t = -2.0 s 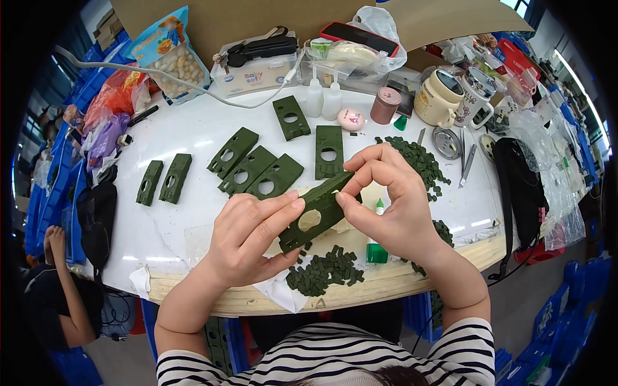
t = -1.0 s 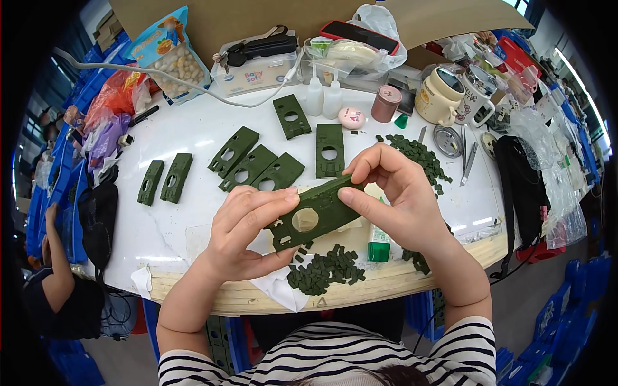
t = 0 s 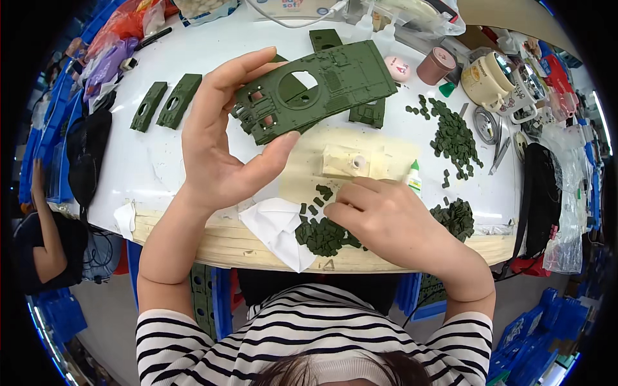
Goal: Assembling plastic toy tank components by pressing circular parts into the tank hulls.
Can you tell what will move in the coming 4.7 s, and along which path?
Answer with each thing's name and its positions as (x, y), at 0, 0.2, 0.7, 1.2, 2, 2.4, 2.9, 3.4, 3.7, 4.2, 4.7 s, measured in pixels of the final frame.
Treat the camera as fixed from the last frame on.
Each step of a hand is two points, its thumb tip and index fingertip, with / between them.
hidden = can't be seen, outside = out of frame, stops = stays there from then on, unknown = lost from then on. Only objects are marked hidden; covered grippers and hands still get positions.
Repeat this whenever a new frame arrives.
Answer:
green toy tank hull: (317, 90) (318, 94) (319, 96) (315, 94) (342, 130) (348, 145) (361, 173) (368, 189) (366, 196) stops
small green hatch piece: hidden hidden hidden (332, 215) (409, 151) (403, 141) (380, 167) (346, 196) (343, 200) (340, 202) (338, 203)
left hand: (286, 134)/(266, 55) (287, 139)/(270, 59) (290, 138)/(271, 55) (288, 136)/(270, 54) (306, 166)/(308, 91) (304, 178)/(318, 110) (321, 201)/(338, 139) (331, 214)/(353, 157) (328, 222)/(355, 166) stops
right hand: (350, 221)/(351, 214) (350, 229)/(348, 221) (347, 233)/(333, 219) (346, 221)/(353, 216) (409, 163)/(417, 149) (410, 153)/(409, 146) (388, 177)/(393, 167) (358, 201)/(365, 193) (356, 207)/(361, 198) stops

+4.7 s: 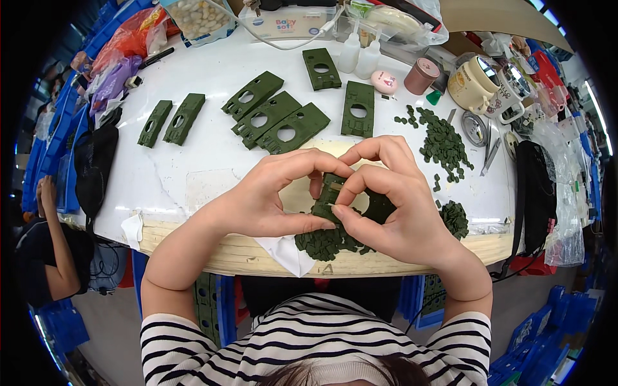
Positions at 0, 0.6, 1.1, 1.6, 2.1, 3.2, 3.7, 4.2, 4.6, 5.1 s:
green toy tank hull: (355, 203) (355, 185) (354, 185) (354, 185) (353, 186) (352, 206) (335, 202) (263, 152) (257, 142) (279, 155)
left hand: (324, 227)/(349, 173) (323, 215)/(342, 158) (325, 213)/(342, 153) (322, 211)/(340, 155) (322, 217)/(340, 160) (318, 229)/(347, 178) (297, 230)/(311, 134) (227, 110)/(288, 99) (233, 103)/(281, 106) (255, 113)/(302, 128)
right hand: (347, 212)/(354, 204) (346, 212)/(333, 197) (348, 211)/(336, 189) (342, 213)/(333, 192) (346, 215)/(333, 190) (345, 211)/(356, 189) (348, 193)/(349, 190) (438, 160)/(440, 159) (432, 186)/(434, 181) (423, 135)/(417, 132)

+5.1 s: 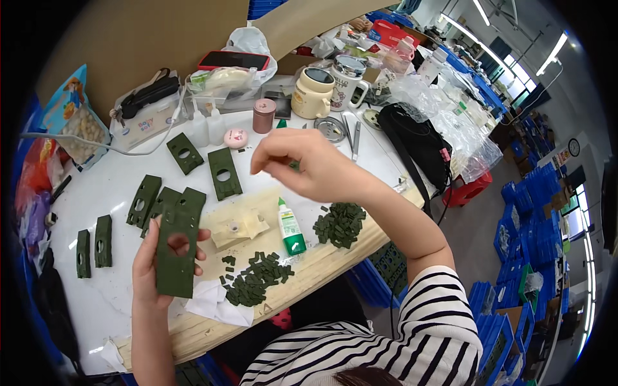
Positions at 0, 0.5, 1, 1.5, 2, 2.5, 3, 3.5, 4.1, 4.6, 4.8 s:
green toy tank hull: (179, 243) (199, 271) (198, 267) (183, 224) (165, 217) (167, 216) (182, 222) stops
small green hatch piece: hidden hidden hidden hidden hidden (224, 193) (220, 207) (222, 224) (222, 229) stops
left hand: (147, 219)/(185, 214) (180, 242)/(203, 250) (146, 222)/(196, 238) (193, 262)/(165, 198) (146, 229)/(161, 197) (147, 225)/(164, 195) (186, 236)/(173, 197) (191, 244)/(180, 198) (193, 243)/(182, 198) unknown
right hand: (269, 170)/(263, 170) (223, 244)/(220, 239) (221, 240)/(220, 234) (214, 198)/(214, 209) (229, 188)/(215, 184) (227, 190)/(215, 186) (229, 212)/(227, 207) (232, 227)/(234, 220) (232, 231)/(235, 224) (231, 230)/(233, 221) (228, 226)/(226, 220)

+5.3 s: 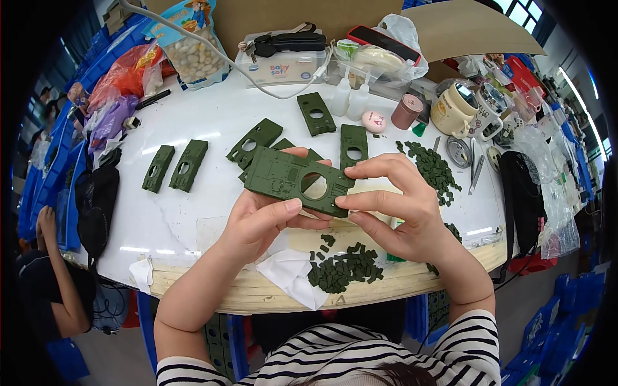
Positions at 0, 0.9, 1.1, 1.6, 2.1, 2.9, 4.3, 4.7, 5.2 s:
green toy tank hull: (299, 181) (283, 187) (285, 182) (298, 195) (230, 170) (207, 197) (187, 173) (182, 176) (182, 176)
green toy tank hull: (254, 141) (254, 141) (254, 141) (254, 141) (254, 141) (254, 141) (254, 141) (253, 142) (288, 168)
green toy tank hull: (188, 165) (188, 165) (188, 165) (188, 165) (188, 165) (188, 165) (170, 164) (166, 171) (166, 171)
left hand: (298, 200)/(303, 148) (265, 203)/(306, 150) (271, 194)/(307, 147) (284, 205)/(321, 164) (217, 159)/(241, 144) (208, 187)/(200, 177) (193, 184)/(170, 171) (241, 166)/(230, 132) (256, 201)/(246, 128)
right hand: (356, 215)/(346, 203) (360, 222)/(350, 202) (366, 208)/(360, 195) (336, 263)/(313, 238) (347, 242)/(341, 217) (353, 218)/(350, 208) (356, 214)/(356, 202) (361, 210)/(359, 197) (364, 209)/(373, 150)

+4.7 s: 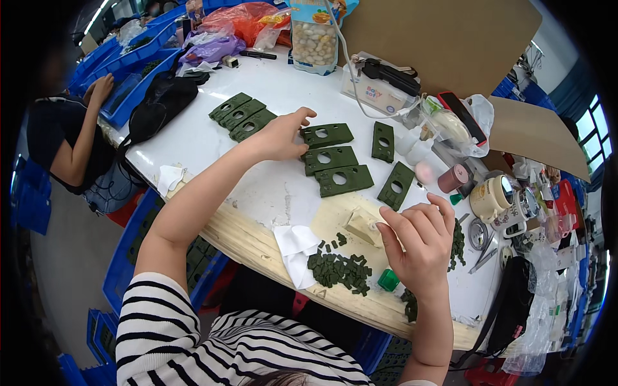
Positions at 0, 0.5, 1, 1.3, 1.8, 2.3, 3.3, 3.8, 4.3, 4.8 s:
green toy tank hull: (326, 135) (374, 162) (453, 200) (431, 175) (412, 177) (391, 172) (392, 187) (395, 190) (391, 195) (391, 198)
small round green piece: hidden hidden hidden hidden (449, 218) (437, 195) (405, 209) (403, 208) (397, 209) (395, 210)
left hand: (305, 148)/(311, 118) (308, 175)/(332, 119) (366, 225)/(386, 169) (356, 198)/(361, 154) (358, 205)/(363, 161) (363, 215)/(370, 170) (359, 232)/(369, 185) (361, 234)/(370, 189) (362, 234)/(375, 193) (363, 233)/(378, 197)
right hand: (383, 224)/(388, 212) (386, 224)/(415, 182) (376, 235)/(408, 194) (459, 213)/(463, 213) (452, 222)/(455, 219) (438, 202)/(440, 199) (409, 213)/(408, 206) (402, 215)/(405, 212) stops

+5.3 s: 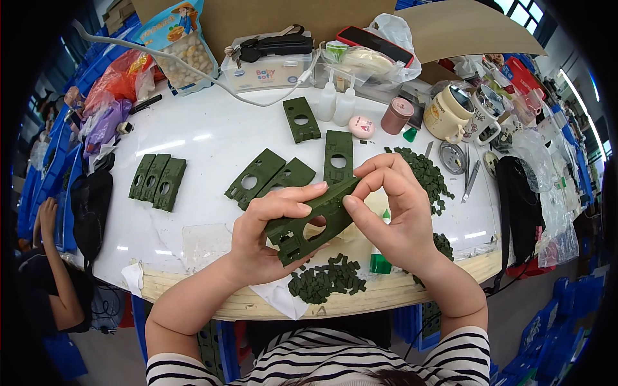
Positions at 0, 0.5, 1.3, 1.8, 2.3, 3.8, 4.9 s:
green toy tank hull: (315, 221) (313, 218) (282, 177) (283, 175) (285, 170) (317, 208) (339, 241)
small green hatch piece: hidden hidden hidden hidden (301, 269) (363, 182) (322, 239)
left hand: (323, 248)/(301, 208) (320, 246)/(303, 202) (303, 204)/(260, 144) (303, 202)/(264, 146) (304, 204)/(264, 146) (300, 220)/(308, 159) (336, 266)/(335, 193)
right hand: (348, 206)/(358, 199) (352, 205)/(363, 197) (325, 276)/(317, 266) (320, 274)/(318, 266) (322, 266)/(317, 260) (373, 188)/(365, 175) (332, 243)/(337, 239)

